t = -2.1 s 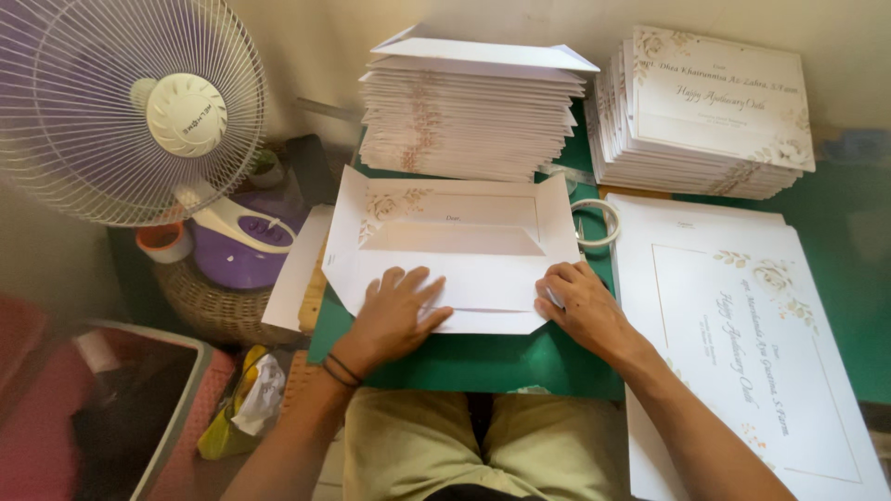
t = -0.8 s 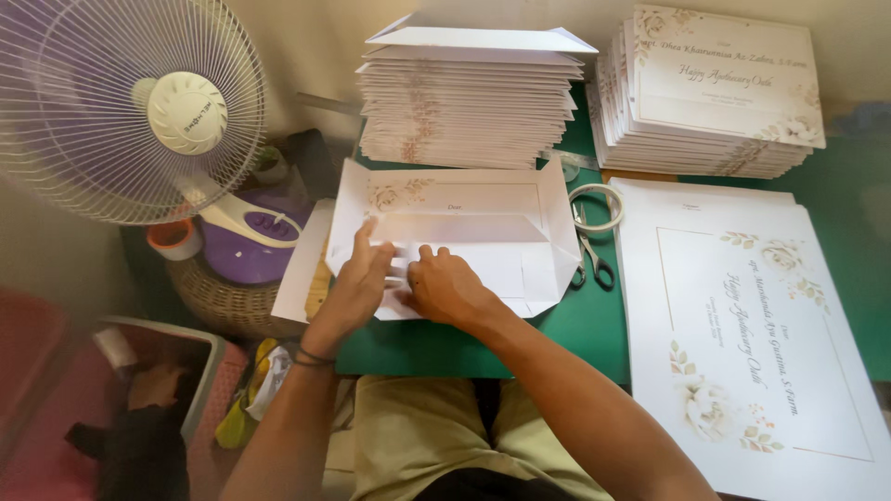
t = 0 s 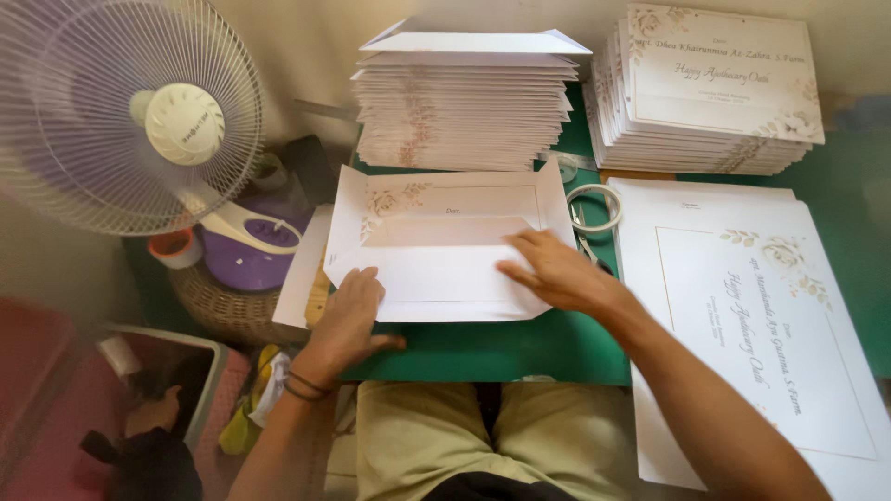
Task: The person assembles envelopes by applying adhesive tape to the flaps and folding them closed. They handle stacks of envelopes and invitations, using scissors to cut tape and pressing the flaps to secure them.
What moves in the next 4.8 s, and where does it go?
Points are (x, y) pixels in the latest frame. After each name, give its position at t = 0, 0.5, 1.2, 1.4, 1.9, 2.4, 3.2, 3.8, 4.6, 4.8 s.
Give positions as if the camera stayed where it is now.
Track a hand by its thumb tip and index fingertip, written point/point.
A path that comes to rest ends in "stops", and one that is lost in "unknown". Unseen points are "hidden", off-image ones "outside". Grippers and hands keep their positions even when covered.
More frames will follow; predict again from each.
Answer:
floral paper envelope: (451, 245) (450, 238) (446, 233) (440, 252) (703, 218) (777, 312) stops
floral paper envelope: (473, 40) (473, 40) (473, 40) (473, 40) (473, 40) (473, 40) (436, 270) (440, 286) (438, 326) (438, 326)
white tape roll: (593, 207) (593, 207) (593, 207) (593, 207) (593, 207) (593, 207) (593, 207) (593, 207) (511, 320) (497, 319)
left hand: (398, 327)/(378, 287) (433, 268)/(389, 222) (416, 276)/(373, 227) (428, 295)/(386, 253) (392, 255)/(358, 221) (401, 262)/(376, 229) (433, 289)/(416, 255) (398, 361)/(367, 279) (445, 334)/(466, 340) (416, 330)/(418, 341)
right hand: (496, 275)/(500, 247) (471, 262)/(486, 232) (484, 279)/(502, 226) (450, 299)/(462, 250) (663, 252)/(699, 229) (630, 195)/(651, 155) (466, 380)/(443, 337) (525, 306)/(527, 274) (569, 296)/(539, 311) (547, 303)/(524, 302)

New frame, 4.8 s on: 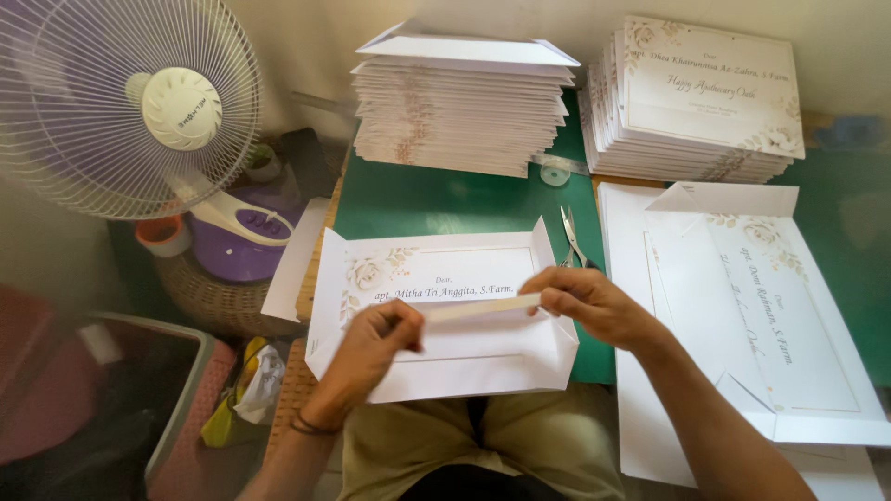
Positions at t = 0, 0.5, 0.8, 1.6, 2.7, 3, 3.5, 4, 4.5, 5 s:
floral paper envelope: (440, 313) (452, 307) (445, 310) (445, 308) (417, 303) (418, 307) (417, 301) (430, 264) (450, 256) (464, 246)
white tape roll: (498, 308) (560, 317) (575, 311) (531, 297) (495, 255) (486, 318) (482, 345) (552, 283) (547, 285) (528, 290)
black-handled scissors: (574, 245) (574, 245) (574, 245) (580, 223) (547, 328) (537, 275) (596, 272) stops
left hand: (419, 315)/(420, 327) (384, 295)/(372, 293) (377, 298)/(342, 283) (519, 287)/(523, 281) (484, 258)/(487, 265) (490, 302)/(489, 295) (483, 335)/(485, 326) (442, 337)/(463, 311) (447, 330)/(458, 307) (473, 292)/(477, 299)
right hand: (547, 293)/(525, 292) (548, 288)/(539, 292) (559, 285)/(548, 286) (567, 258)/(570, 250) (557, 366)/(565, 326) (556, 307)/(556, 283) (503, 347)/(498, 326) (562, 275)/(560, 267) (555, 282)/(555, 280) (534, 294)/(539, 294)

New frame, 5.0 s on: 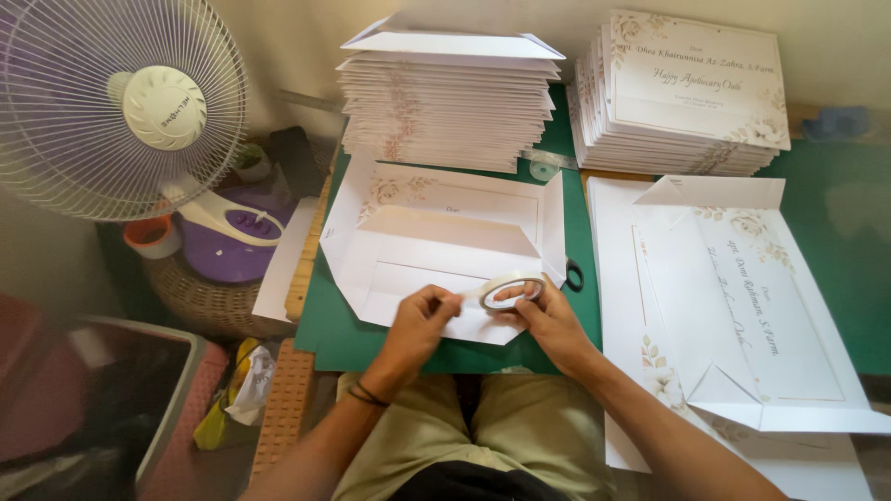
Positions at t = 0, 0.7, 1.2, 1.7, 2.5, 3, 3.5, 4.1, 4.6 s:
white tape roll: (511, 292) (534, 356) (547, 363) (532, 361) (531, 310) (532, 308) (525, 298) (504, 330) (577, 208)
black-handled scissors: (572, 274) (572, 274) (572, 274) (570, 267) (557, 259) (578, 219) (569, 302) (569, 235) (567, 239)
left hand: (456, 297)/(461, 304) (372, 309)/(365, 306) (370, 317)/(337, 294) (518, 342)/(511, 332) (516, 296)/(504, 326) (523, 297)/(508, 328) (514, 289)/(512, 307) (491, 314)/(488, 313) (394, 288)/(372, 247)
right hand: (517, 296)/(522, 295) (518, 330)/(506, 332) (527, 341)/(514, 340) (562, 294)/(567, 293) (555, 276)/(567, 255) (591, 248)/(580, 211) (600, 290)/(575, 284) (547, 267)/(551, 271) (509, 222)/(502, 196)

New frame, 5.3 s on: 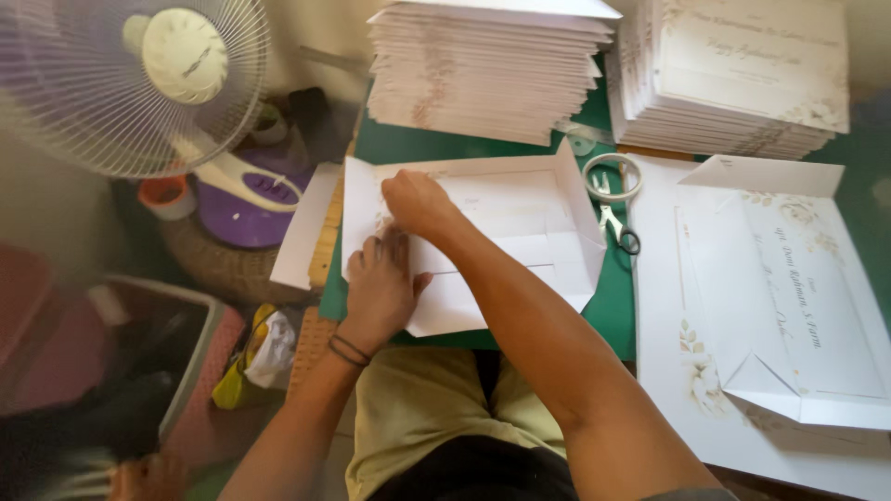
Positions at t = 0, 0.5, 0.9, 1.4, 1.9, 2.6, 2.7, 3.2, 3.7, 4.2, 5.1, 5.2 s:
floral paper envelope: (471, 244) (467, 239) (458, 233) (461, 223) (459, 221) (459, 223) (460, 221) (459, 221) (458, 221) (461, 223) (457, 220) (455, 219)
tape backing strip: hidden hidden (577, 194) (393, 308) (390, 300) (400, 313) (401, 314) (390, 322) (423, 321) (423, 328) hidden hidden
left hand: (427, 277)/(402, 234) (420, 272)/(399, 231) (408, 262)/(390, 222) (409, 247)/(391, 211) stops
right hand: (399, 208)/(397, 203) (409, 216)/(413, 213) (634, 148)/(628, 159) (387, 321)/(391, 309) (385, 310)/(392, 298) (398, 319)/(390, 304) (398, 321)/(395, 311) (386, 310)/(391, 304) (400, 309)/(395, 303) (394, 307)/(389, 300) unknown

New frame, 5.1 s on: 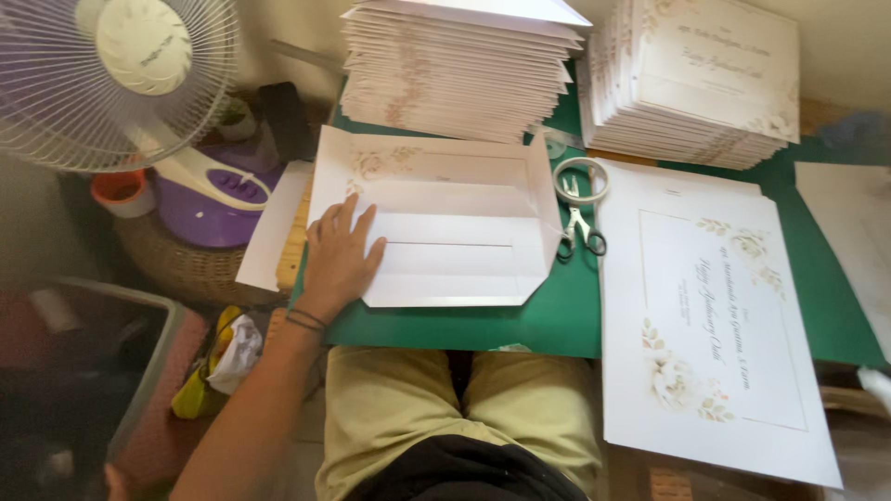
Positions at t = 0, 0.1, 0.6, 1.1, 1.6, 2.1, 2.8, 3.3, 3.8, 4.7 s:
white card strip: (273, 227) (273, 227) (273, 227) (277, 221) (276, 220) (260, 175) (450, 243) stops
left hand: (383, 245)/(371, 208) (382, 245)/(371, 208) (375, 238)/(356, 213) (285, 296)/(249, 264) (285, 292)/(257, 275) (229, 190)/(183, 160) (373, 257)/(369, 230) (368, 262)/(359, 233) (435, 280)/(412, 259) (467, 290)/(444, 257)

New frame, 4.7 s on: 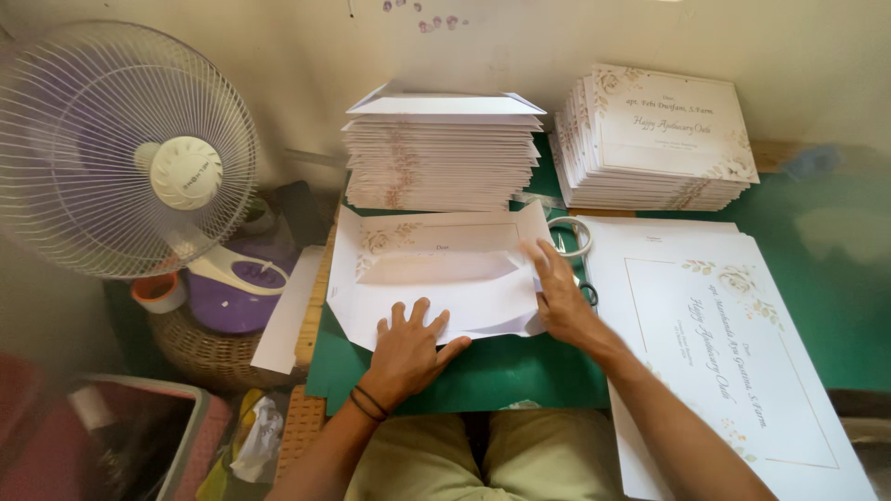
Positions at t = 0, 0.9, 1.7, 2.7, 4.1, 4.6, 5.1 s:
floral paper envelope: (440, 276) (440, 283) (441, 265) (441, 268) (732, 321) stops
floral paper envelope: (445, 103) (445, 103) (445, 103) (445, 103) (444, 106) (429, 238) (422, 293)
white card strip: (448, 303) (466, 300) hidden hidden hidden hidden hidden
left hand: (465, 344)/(442, 316) (389, 312)/(366, 272) (391, 320)/(376, 293) (417, 315)/(380, 268) (411, 317)/(393, 285) (418, 306)/(402, 270) (358, 352)/(340, 329)
right hand: (538, 295)/(527, 257) (402, 316)/(423, 317) (502, 324)/(513, 298) (457, 307)/(469, 261) (453, 172)/(463, 132) (447, 354)/(438, 316) (511, 323)/(505, 305)

